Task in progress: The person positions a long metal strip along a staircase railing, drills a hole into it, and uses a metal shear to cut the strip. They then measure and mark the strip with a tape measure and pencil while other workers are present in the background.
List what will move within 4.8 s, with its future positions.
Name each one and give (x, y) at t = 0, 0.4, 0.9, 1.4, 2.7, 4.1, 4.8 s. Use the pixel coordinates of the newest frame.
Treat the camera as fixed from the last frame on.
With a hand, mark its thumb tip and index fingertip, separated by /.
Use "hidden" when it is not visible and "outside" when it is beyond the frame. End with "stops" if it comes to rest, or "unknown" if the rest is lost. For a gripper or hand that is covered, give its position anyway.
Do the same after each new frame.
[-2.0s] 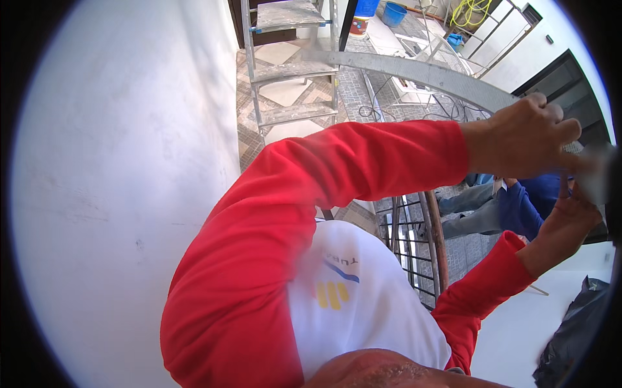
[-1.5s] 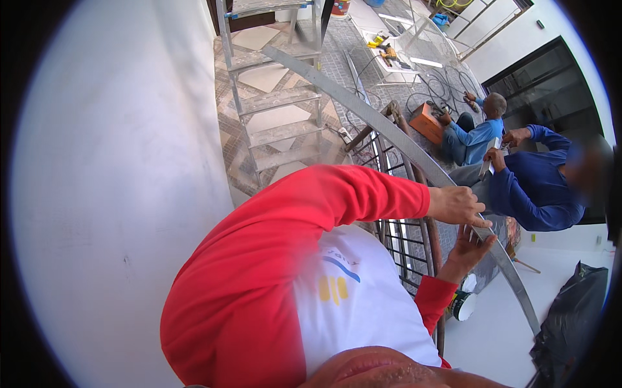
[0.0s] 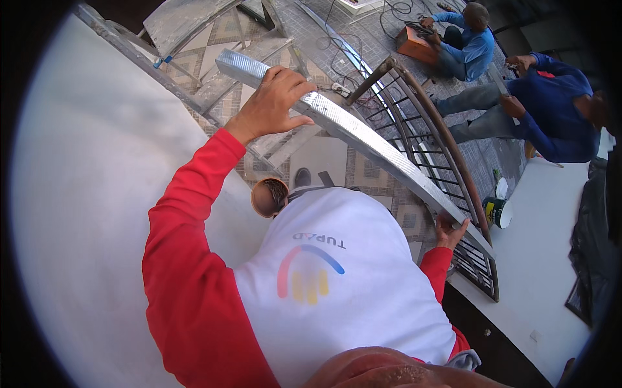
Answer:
long galvanized metal strip: (362, 138) (352, 139) (355, 140) (356, 138) (364, 158) (358, 91) (441, 99)
left hand: (309, 118)/(314, 89) (299, 108)/(303, 87) (306, 117)/(311, 92) (305, 115)/(307, 91) (315, 118)/(311, 111) (338, 91)/(364, 79) (423, 103)/(435, 82)
right hand: (470, 219)/(455, 212) (452, 214)/(438, 216) (459, 230)/(446, 221) (459, 245)/(455, 227) (465, 226)/(452, 227) (424, 209)/(406, 201) (435, 135)/(456, 114)

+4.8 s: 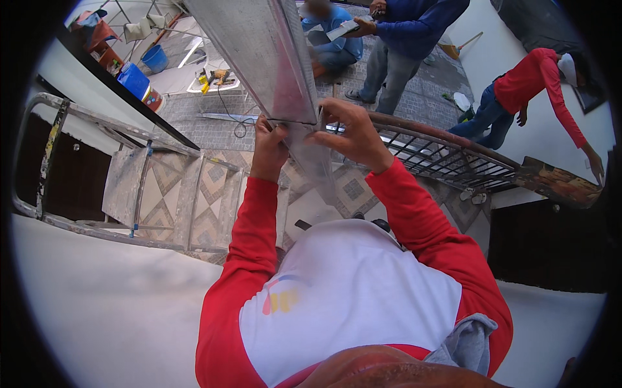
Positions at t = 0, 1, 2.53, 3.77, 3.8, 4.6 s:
long galvanized metal strip: (292, 112) (288, 115) (182, 16) (163, 36) (163, 35) (149, 47)
left hand: (280, 128)/(287, 102) (310, 137)/(279, 108) outside (170, 32)/(161, 31) (169, 32)/(161, 31) (157, 46)/(147, 46)
right hand: (308, 138)/(308, 109) (299, 119)/(291, 119) (330, 115)/(329, 111) (287, 96)/(291, 96) (286, 95)/(290, 95) (248, 47)/(252, 45)

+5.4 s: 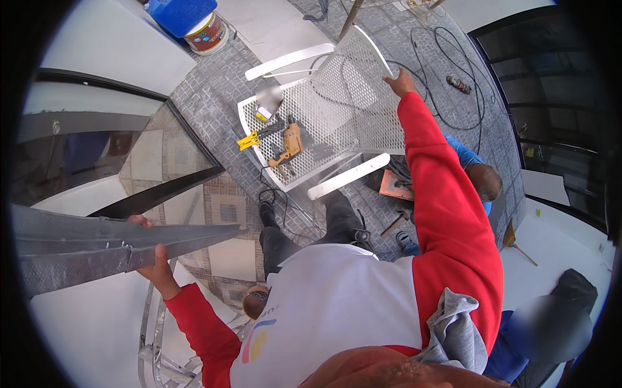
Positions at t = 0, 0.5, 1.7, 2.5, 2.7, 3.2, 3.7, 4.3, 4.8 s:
long galvanized metal strip: (136, 244) (154, 249) (175, 176) (251, 140) (256, 137) (256, 141) (313, 175) (336, 185) (327, 183)
white metal mesh chair: (321, 116) (321, 119) (321, 124) (325, 130) stops
orange-yellow electric drill: (292, 142) (292, 142) (292, 142) (292, 141) (298, 138) (300, 137) (356, 225) (370, 245) (361, 242)
left hand: (160, 244)/(127, 220) (177, 247)/(148, 229) (205, 183)/(184, 163) (260, 147)/(248, 124) (263, 149)/(254, 126) (265, 157)/(252, 139) (309, 193)/(305, 170) (337, 200)/(331, 179) (323, 197)/(326, 170)
right hand: (381, 79)/(398, 68) (384, 75)/(389, 73) (385, 70)/(395, 64) (281, 156)/(284, 158) (290, 155)/(291, 155) (296, 155)/(300, 152) (354, 246)/(352, 238) (360, 273)/(374, 255) (347, 269)/(364, 253)

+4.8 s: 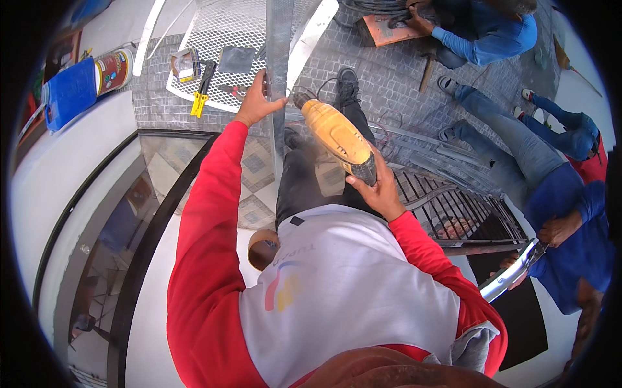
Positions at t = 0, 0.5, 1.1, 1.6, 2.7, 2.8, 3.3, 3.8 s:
orange-yellow electric drill: (337, 136) (333, 136) (330, 138) (329, 139) (332, 136) (331, 136) (325, 143) (322, 144)
right hand: (348, 179)/(363, 142) (344, 179)/(360, 141) (341, 182)/(356, 144) (340, 181)/(356, 145) (342, 179)/(360, 143) (341, 179)/(358, 142) (331, 179)/(349, 141) (331, 178)/(347, 141)

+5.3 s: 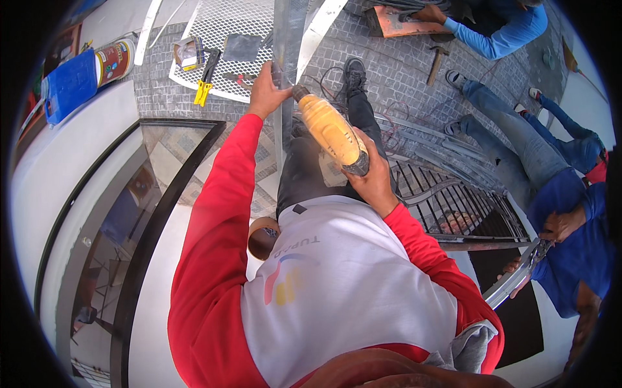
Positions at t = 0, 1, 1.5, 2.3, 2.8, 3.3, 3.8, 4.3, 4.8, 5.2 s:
right hand: (339, 165)/(357, 129) (362, 158)/(357, 121) (365, 156)/(357, 117) (358, 153)/(357, 117) (356, 152)/(356, 116) (365, 149)/(356, 110) stops

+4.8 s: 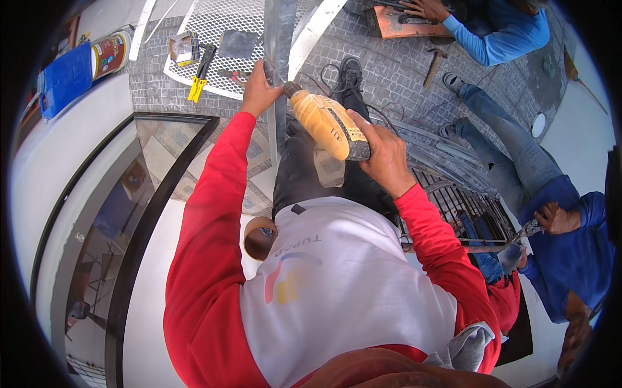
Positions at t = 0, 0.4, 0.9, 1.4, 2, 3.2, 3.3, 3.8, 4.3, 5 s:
long galvanized metal strip: (277, 72) (277, 72) (285, 73) (265, 72) (188, 124) (176, 136) (178, 131) (187, 118) (191, 121) (112, 3)
orange-yellow electric drill: (328, 124) (326, 125) (326, 124) (355, 142) (291, 12) (261, 21) (259, 20) (250, 25) (250, 25) hidden
yellow-handled hand riveter: (201, 74) (201, 74) (201, 74) (201, 74) (201, 74) (201, 74) (201, 74) (201, 74) (206, 67) (276, 55)
left hand: (286, 86)/(265, 61) (287, 84)/(264, 60) (293, 90)/(272, 63) (282, 87)/(256, 69) (214, 132)/(189, 119) (190, 137)/(173, 128) (192, 134)/(174, 126) (197, 121)/(179, 113) (201, 124)/(184, 114) unknown
right hand: (363, 149)/(352, 111) (361, 149)/(348, 113) (362, 149)/(348, 111) (375, 171)/(384, 134) (321, 27)/(297, 32) (272, 26)/(264, 30) (269, 26)/(262, 31) (222, 59)/(233, 53) (212, 61)/(221, 60) (303, 38)/(297, 30)

